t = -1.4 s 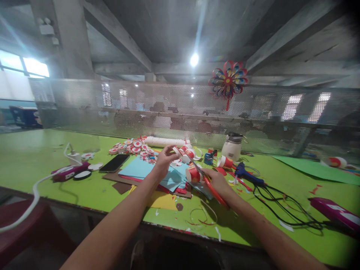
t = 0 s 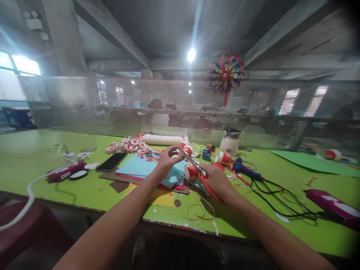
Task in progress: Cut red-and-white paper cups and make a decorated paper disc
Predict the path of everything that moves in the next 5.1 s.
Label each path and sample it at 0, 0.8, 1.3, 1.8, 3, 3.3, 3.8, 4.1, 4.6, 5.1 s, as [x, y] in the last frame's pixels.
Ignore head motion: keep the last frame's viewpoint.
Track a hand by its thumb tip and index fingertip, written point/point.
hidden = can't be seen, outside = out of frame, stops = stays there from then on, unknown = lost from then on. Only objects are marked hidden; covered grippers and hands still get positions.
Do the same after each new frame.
red-handled scissors: [202, 173] [202, 173] [205, 173] [212, 166] [211, 172] [211, 173] [212, 175] [212, 174] [213, 168] [211, 174]
white round paper cup base: [180, 153] [180, 154] [181, 153] [178, 153] [169, 150] [168, 148] [168, 148] [170, 149] [171, 149] [176, 152]
left hand: [185, 157]/[182, 149] [185, 158]/[182, 149] [185, 156]/[182, 148] [180, 152]/[179, 144] [166, 146]/[171, 142] [165, 144]/[171, 142] [164, 143]/[173, 145] [168, 145]/[173, 144] [170, 145]/[176, 145] [181, 156]/[176, 143]
right hand: [203, 174]/[197, 167] [203, 173]/[197, 167] [204, 171]/[200, 166] [211, 169]/[209, 164] [211, 173]/[214, 166] [211, 173]/[213, 165] [211, 176]/[212, 166] [211, 176]/[211, 169] [207, 167]/[211, 163] [210, 175]/[210, 167]

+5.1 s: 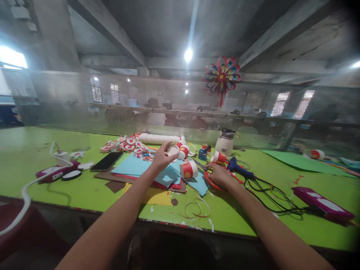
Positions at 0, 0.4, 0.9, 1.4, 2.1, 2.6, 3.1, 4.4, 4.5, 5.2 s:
red-and-white paper cup body: [188, 170] [188, 170] [188, 169] [194, 162] [197, 161] stops
white round paper cup base: [173, 151] [174, 152] [171, 155] [173, 155] [184, 169] [182, 166] [182, 168] [190, 193] [196, 195] [193, 197]
left hand: [178, 155]/[173, 142] [179, 155]/[177, 150] [176, 150]/[173, 153] [180, 156]/[175, 152] [189, 175]/[184, 171] [186, 170]/[181, 169] [187, 171]/[182, 170] [198, 204]/[194, 190] [202, 208]/[197, 193] [193, 207]/[198, 194]
right hand: [206, 174]/[206, 166] [207, 171]/[208, 162] [197, 167]/[197, 169] [198, 166]/[196, 171] [208, 163]/[206, 162] [207, 164]/[206, 165] [208, 165]/[206, 165] [195, 180]/[194, 181] [196, 180]/[192, 176] [202, 184]/[196, 183]

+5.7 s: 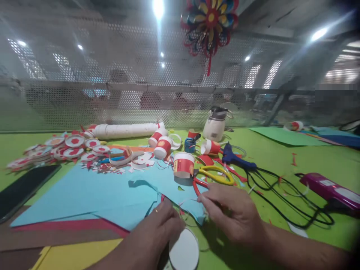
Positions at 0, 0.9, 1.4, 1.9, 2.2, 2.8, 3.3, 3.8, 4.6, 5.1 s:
red-and-white paper cup body: [183, 166] [183, 166] [183, 166] [183, 166] [183, 166] [183, 166] [183, 166] [183, 166] [193, 149] [185, 162]
white round paper cup base: [184, 250] [182, 254] [183, 252] [183, 250] [183, 249] [186, 263] [134, 168] [128, 173] [127, 177] [127, 177]
left hand: [189, 265]/[188, 239] outside/[191, 243] outside/[193, 241] outside/[194, 241] outside/[193, 230] outside/[198, 251] [137, 173]/[134, 155] [130, 181]/[136, 163] [163, 212]/[168, 210] [166, 213]/[168, 207]
right hand: [204, 201]/[205, 214] [214, 142]/[212, 141] [222, 147]/[217, 145] [228, 157]/[224, 157] [224, 150]/[222, 151] [200, 187]/[198, 185] [200, 184]/[199, 186] [209, 166]/[207, 170] [199, 160]/[201, 136] [208, 154]/[208, 146]

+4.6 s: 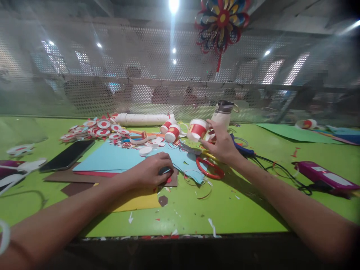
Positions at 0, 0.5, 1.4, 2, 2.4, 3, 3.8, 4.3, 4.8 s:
red-and-white paper cup body: [197, 130] [191, 139] [191, 139] [191, 139] [191, 139] [191, 139] [191, 139] [191, 139] [188, 136]
small curved red paper piece: [210, 146] [210, 146] [210, 146] [206, 146] [204, 139] [202, 146] [208, 144] hidden hidden
left hand: [172, 172]/[176, 173] [174, 173]/[176, 172] [169, 166]/[167, 170] stops
right hand: [202, 141]/[205, 121] [210, 137]/[211, 131] [215, 147]/[216, 150] [210, 147]/[209, 144] [208, 143]/[205, 138] [207, 147]/[204, 142] [207, 139]/[203, 139] [198, 144]/[196, 143] [195, 126]/[192, 127]

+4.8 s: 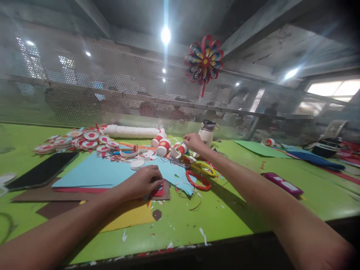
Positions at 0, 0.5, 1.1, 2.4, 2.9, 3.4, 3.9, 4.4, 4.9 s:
red-handled scissors: [190, 174] [190, 174] [190, 174] [199, 166] [200, 169] [198, 173] stops
red-and-white paper cup body: [179, 151] [174, 145] [176, 174] [157, 159] [156, 153] [162, 160] stops
left hand: [163, 181]/[161, 184] [162, 173]/[162, 175] [171, 170]/[170, 170] [155, 157]/[160, 150] [150, 152]/[155, 141] [161, 158]/[165, 149] [159, 157]/[163, 148] stops
right hand: [185, 141]/[183, 142] [177, 138]/[177, 138] [181, 160]/[176, 159] [200, 170]/[195, 159] [200, 177]/[195, 170] [193, 178]/[187, 172] [191, 178]/[186, 172] [191, 179]/[187, 174] [192, 177]/[186, 177]

